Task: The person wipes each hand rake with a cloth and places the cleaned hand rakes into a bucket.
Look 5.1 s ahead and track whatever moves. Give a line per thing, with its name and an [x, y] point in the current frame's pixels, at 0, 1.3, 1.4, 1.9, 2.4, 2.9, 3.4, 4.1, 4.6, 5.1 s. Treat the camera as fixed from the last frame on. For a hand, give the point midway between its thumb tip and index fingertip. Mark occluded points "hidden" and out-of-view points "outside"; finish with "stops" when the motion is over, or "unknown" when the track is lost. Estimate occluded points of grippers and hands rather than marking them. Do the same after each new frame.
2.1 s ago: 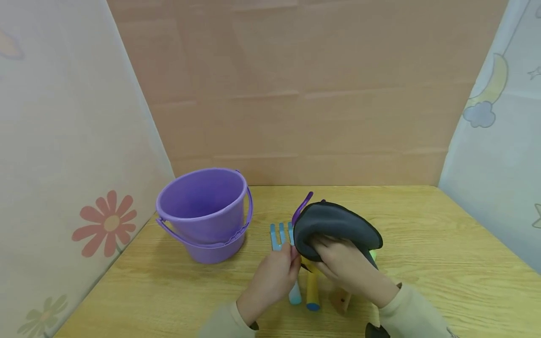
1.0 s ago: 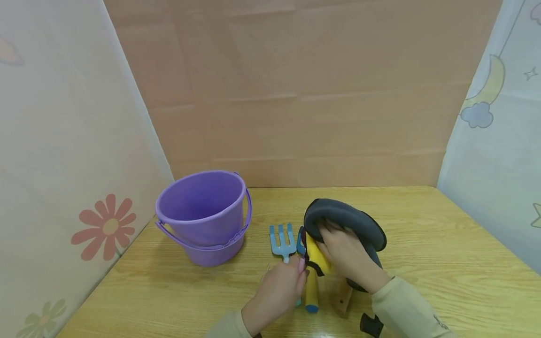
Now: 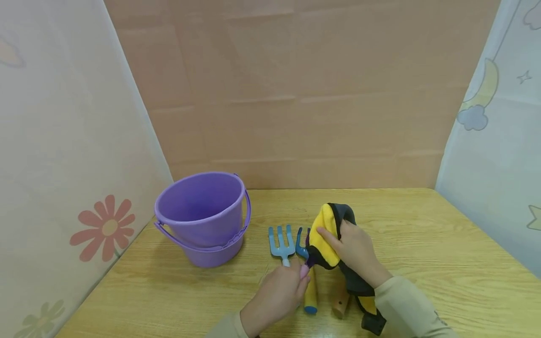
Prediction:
purple hand rake with pink handle: [312, 257] [314, 256] [311, 257] [307, 254] [305, 260] [302, 266] [305, 264] [310, 258] stops
yellow and dark gray cloth: [338, 244] [348, 245] [353, 240] [346, 233] [329, 247] [334, 242] [334, 238] [333, 242] [335, 244] [337, 244]
left hand: [311, 283] [308, 285] [306, 283] [302, 281] [298, 274] [307, 280] [309, 281] stops
right hand: [333, 237] [355, 221] [360, 218] [351, 218] [314, 253] [317, 247] [322, 241] [334, 239] [335, 238] [338, 228]

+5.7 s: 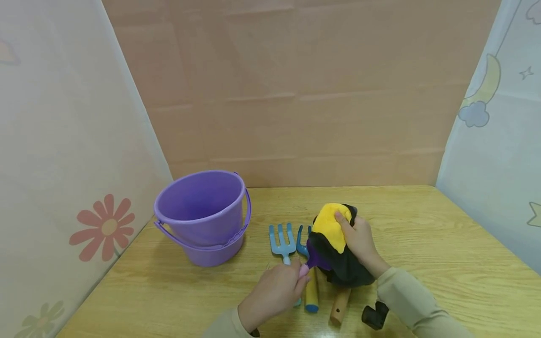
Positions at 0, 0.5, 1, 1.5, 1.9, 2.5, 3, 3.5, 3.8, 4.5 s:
purple hand rake with pink handle: [314, 258] [308, 252] [301, 247] hidden hidden hidden [302, 265] [303, 267] [310, 259] [312, 260]
yellow and dark gray cloth: [338, 242] [349, 235] [335, 236] [328, 239] [327, 239] [326, 239] [327, 243] [329, 246] [331, 247] [332, 250]
left hand: [310, 282] [300, 277] [299, 273] [303, 269] [300, 272] [302, 275] [307, 279] [307, 282] [309, 284] [310, 286]
right hand: [344, 222] [360, 209] [342, 215] [305, 248] [305, 248] [309, 243] [319, 234] [323, 232] [325, 228] [331, 230]

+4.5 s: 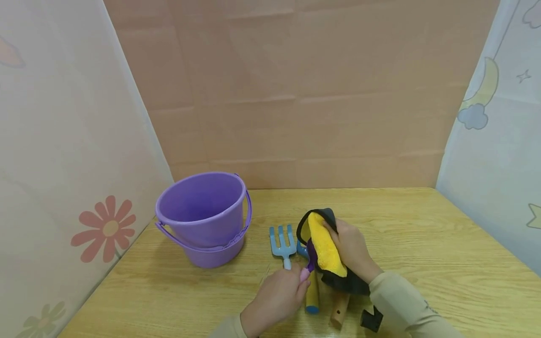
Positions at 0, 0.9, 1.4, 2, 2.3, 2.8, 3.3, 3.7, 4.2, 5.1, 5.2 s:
purple hand rake with pink handle: [312, 261] [312, 260] [302, 250] [304, 239] [311, 237] [316, 239] [317, 241] [318, 243] [319, 248] [318, 253] [318, 253]
yellow and dark gray cloth: [332, 251] [335, 247] [346, 242] [338, 249] [331, 259] [327, 266] [327, 266] [328, 260] [332, 253] [343, 241] [345, 240]
left hand: [310, 287] [307, 287] [296, 273] [301, 268] [307, 268] [311, 270] [311, 273] [311, 274] [312, 278] [311, 282] [311, 282]
right hand: [331, 231] [344, 223] [363, 213] [344, 220] [335, 226] [326, 232] [329, 235] [336, 225] [346, 218] [363, 210] [364, 208]

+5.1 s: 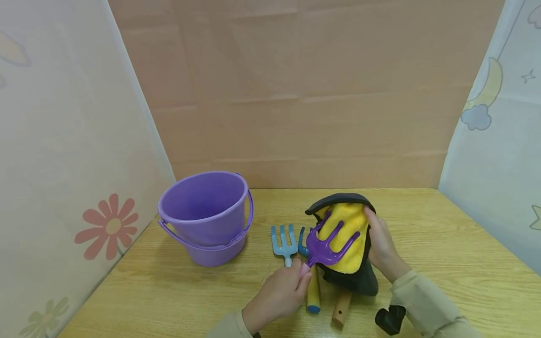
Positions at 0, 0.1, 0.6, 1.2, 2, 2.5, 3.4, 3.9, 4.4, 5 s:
purple hand rake with pink handle: [320, 253] [320, 252] [318, 244] [321, 239] [319, 242] [321, 244] [319, 251] [321, 248] [321, 240] [321, 240]
yellow and dark gray cloth: [345, 241] [346, 240] [347, 240] [335, 257] [330, 260] [333, 256] [339, 245] [342, 244] [335, 252] [329, 258]
left hand: [313, 281] [313, 282] [313, 274] [314, 271] [312, 271] [312, 275] [311, 278] [312, 276] [315, 271] [315, 270]
right hand: [365, 210] [366, 208] [370, 203] [348, 219] [340, 225] [348, 219] [359, 211] [363, 209] [354, 214] [343, 221]

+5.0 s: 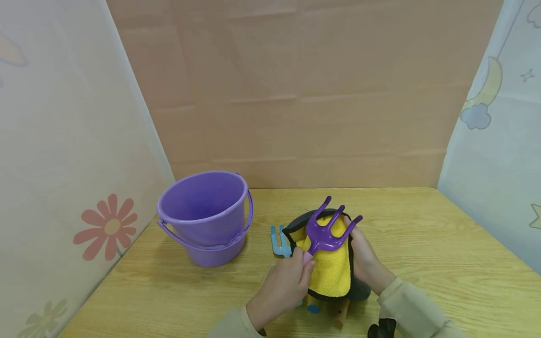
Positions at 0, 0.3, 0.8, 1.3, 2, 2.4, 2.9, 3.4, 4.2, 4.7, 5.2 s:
purple hand rake with pink handle: [321, 239] [322, 242] [321, 246] [319, 251] [313, 252] [298, 235] [280, 217] [260, 203] [223, 186] [212, 194] [211, 201]
yellow and dark gray cloth: [330, 258] [330, 257] [333, 252] [337, 247] [339, 247] [341, 248] [340, 248] [339, 250] [339, 252] stops
left hand: [315, 270] [314, 272] [314, 275] [310, 279] [304, 278] [292, 261] [272, 243] [251, 230] [211, 210] [199, 207] [202, 211]
right hand: [344, 221] [347, 220] [354, 213] [358, 211] [368, 213] [374, 213] [371, 214] [371, 215] [369, 218] unknown

